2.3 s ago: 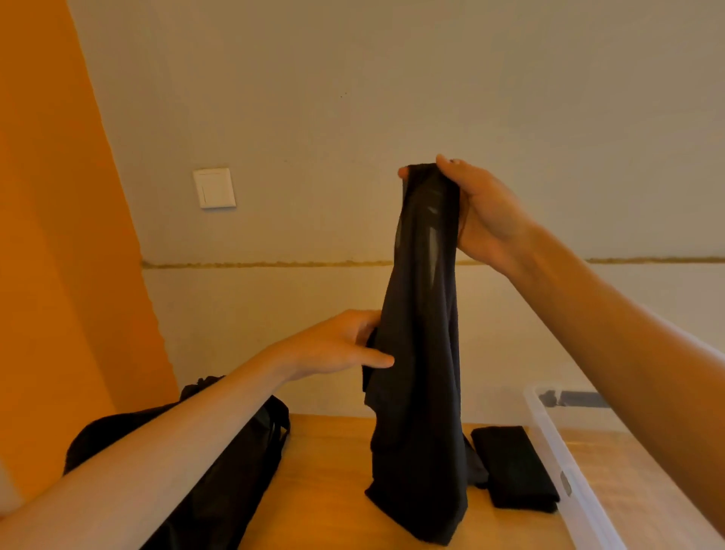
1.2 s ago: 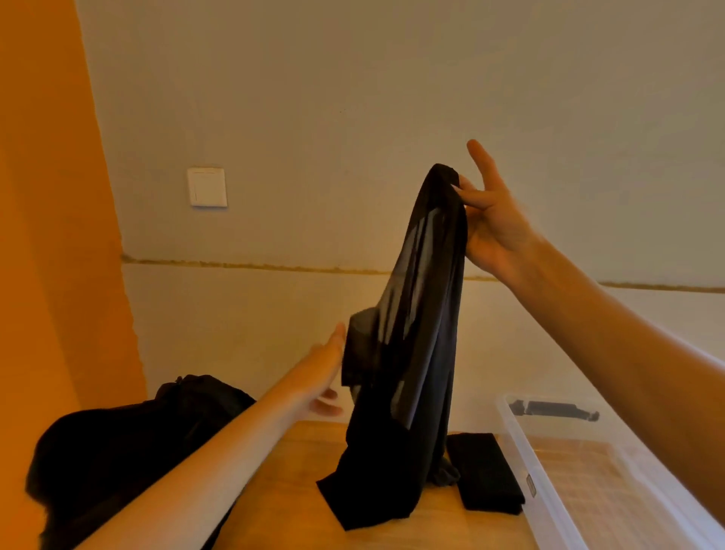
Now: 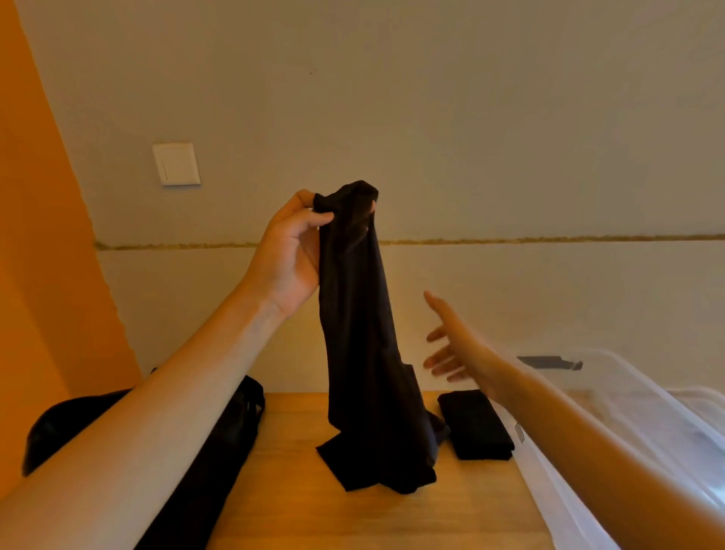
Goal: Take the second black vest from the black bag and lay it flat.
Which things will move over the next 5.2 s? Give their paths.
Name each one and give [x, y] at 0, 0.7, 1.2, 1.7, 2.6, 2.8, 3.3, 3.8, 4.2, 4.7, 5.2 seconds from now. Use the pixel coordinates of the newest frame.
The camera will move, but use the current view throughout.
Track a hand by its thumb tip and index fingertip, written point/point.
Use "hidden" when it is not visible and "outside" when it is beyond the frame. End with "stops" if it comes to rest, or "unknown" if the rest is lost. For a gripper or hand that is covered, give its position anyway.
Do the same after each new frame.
black sleeveless vest: [367, 346] [319, 354] [315, 351] [349, 350] [350, 272] [328, 286] [310, 302] [343, 301] [342, 293] [348, 322] [343, 269]
left hand: [337, 219]/[331, 209] [282, 211]/[273, 191] [288, 224]/[283, 198] [256, 229]/[255, 209] [225, 48]/[204, 13] [217, 61]/[205, 26] [163, 101]/[151, 76] [214, 115]/[202, 96] [186, 93]/[184, 87] [216, 136]/[225, 123] [153, 21]/[155, 8]
right hand: [429, 295]/[424, 344] [375, 333]/[383, 374] [319, 398]/[310, 401] [435, 266]/[426, 262] [472, 50]/[467, 35] [447, 108]/[428, 89] [443, 116]/[432, 94] [456, 97]/[462, 75] [471, 68]/[466, 45] [445, 114]/[426, 113] [491, 12]/[476, 18]

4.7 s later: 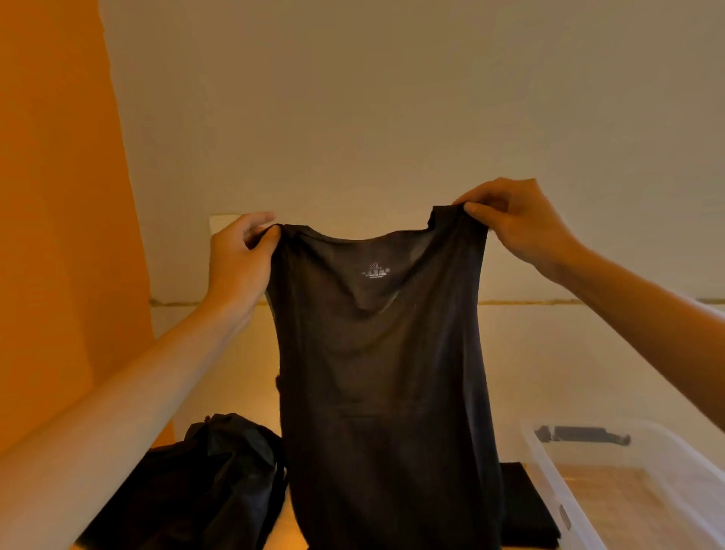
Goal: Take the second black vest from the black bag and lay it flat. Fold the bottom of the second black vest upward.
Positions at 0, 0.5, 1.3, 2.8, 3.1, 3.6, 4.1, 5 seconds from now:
black sleeveless vest: [383, 391] [381, 345] [384, 483] outside outside outside outside outside
left hand: [273, 225]/[281, 213] [240, 152]/[244, 145] [315, 308]/[318, 312] [355, 515]/[338, 482] outside/[350, 525] outside outside outside
right hand: [471, 203]/[453, 202] [509, 131]/[496, 135] [455, 314]/[452, 321] [424, 515]/[433, 482] outside/[443, 518] outside outside outside

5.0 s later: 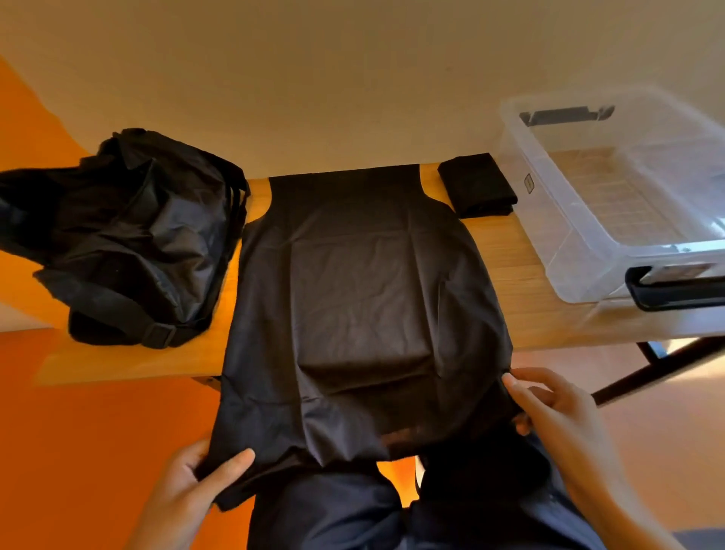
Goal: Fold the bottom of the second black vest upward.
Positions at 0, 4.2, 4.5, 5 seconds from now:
black sleeveless vest: [360, 318] [367, 351] [368, 350] [373, 317]
left hand: [273, 464]/[265, 435] [192, 465]/[211, 442] [201, 490]/[209, 473] [205, 328]/[207, 332]
right hand: [503, 378]/[500, 381] [593, 359]/[564, 346] [602, 368]/[574, 365] [550, 274]/[538, 271]

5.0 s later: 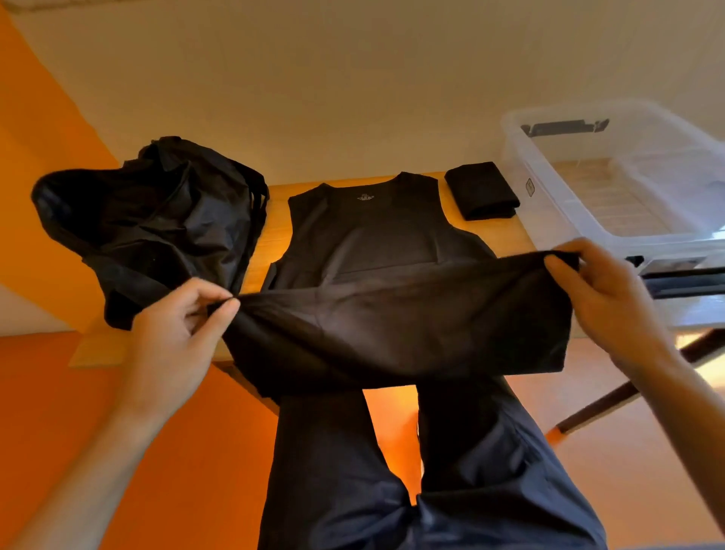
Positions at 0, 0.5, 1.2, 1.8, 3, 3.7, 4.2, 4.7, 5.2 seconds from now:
black sleeveless vest: [387, 297] [381, 283] [383, 266] [385, 260] [390, 271] [383, 274] [387, 273] stops
left hand: [238, 304]/[240, 307] [270, 228]/[262, 227] [300, 238]/[275, 227] [266, 312]/[244, 323] [276, 334]/[268, 330] [322, 259]/[308, 240] [345, 282]/[325, 251] [347, 266]/[334, 240] [316, 266]/[285, 245]
right hand: [549, 261]/[538, 260] [481, 211]/[490, 208] [470, 214]/[495, 206] [377, 262]/[385, 235] [344, 301]/[347, 268] [390, 248]/[401, 221] [439, 257]/[449, 228] [431, 279]/[438, 244] [466, 275]/[484, 243]

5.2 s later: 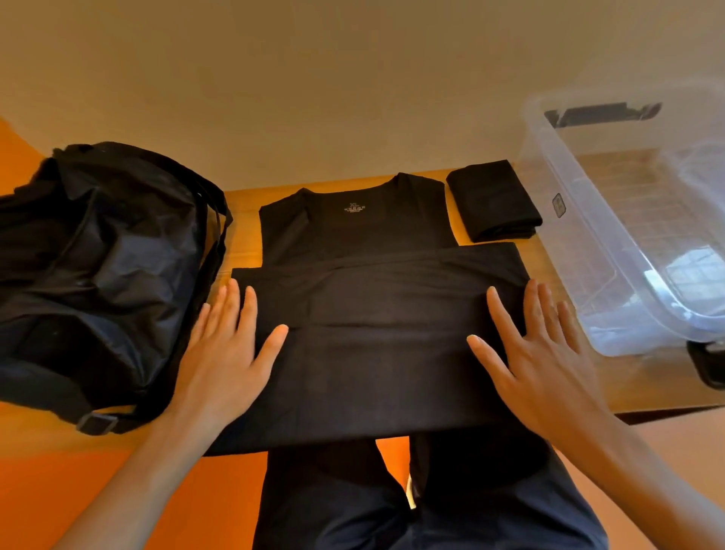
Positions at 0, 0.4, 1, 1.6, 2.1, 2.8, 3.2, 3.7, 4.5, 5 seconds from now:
black sleeveless vest: [376, 323] [372, 328] [378, 328] [376, 324] [373, 317] [368, 338] [378, 339] [375, 338] [367, 332] [365, 331]
left hand: [281, 322]/[245, 283] [316, 305]/[298, 261] [244, 295]/[250, 274] [233, 257]/[233, 257] [273, 276]/[258, 246] [297, 383]/[276, 334] [256, 283]/[263, 262] [239, 264]/[237, 262] [299, 309]/[283, 265] [287, 319]/[257, 275]
right hand: [476, 335]/[499, 283] [405, 295]/[421, 248] [498, 258]/[511, 238] [509, 244]/[517, 224] [471, 258]/[486, 236] [434, 334]/[439, 285] [514, 269]/[528, 248] [516, 247]/[518, 236] [409, 292]/[423, 245] [434, 287]/[447, 241]

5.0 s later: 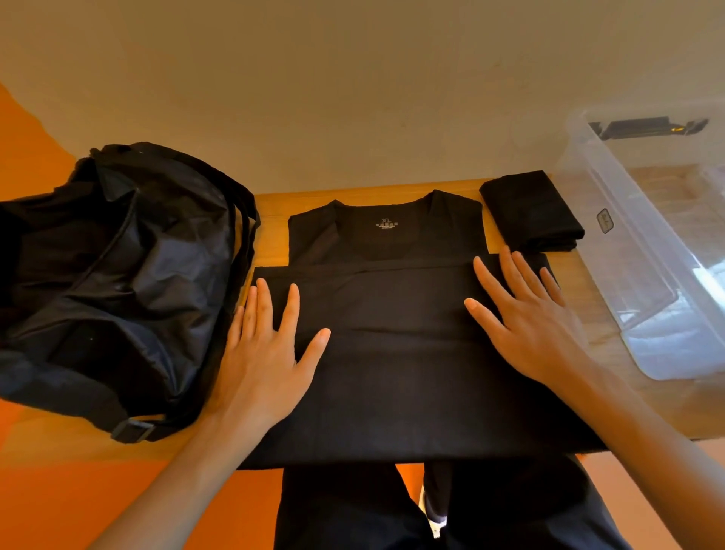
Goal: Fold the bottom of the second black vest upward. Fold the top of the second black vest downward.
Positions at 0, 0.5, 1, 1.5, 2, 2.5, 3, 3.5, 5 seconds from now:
black sleeveless vest: [400, 342] [408, 340] [406, 341] [404, 353] [404, 349] [406, 342] [414, 352] [415, 358] [416, 361]
left hand: [322, 328]/[289, 281] [327, 386]/[298, 331] [345, 346]/[314, 297] [327, 213]/[321, 200] [329, 205]/[319, 190] [326, 179]/[322, 185] [323, 290]/[331, 279] [321, 328]/[331, 318] [338, 315]/[313, 267]
right hand: [472, 299]/[483, 253] [498, 342]/[510, 287] [472, 324]/[486, 273] [445, 199]/[458, 192] [443, 188]/[448, 180] [442, 182]/[449, 177] [461, 266]/[469, 251] [481, 325]/[482, 313] [450, 292]/[459, 249]

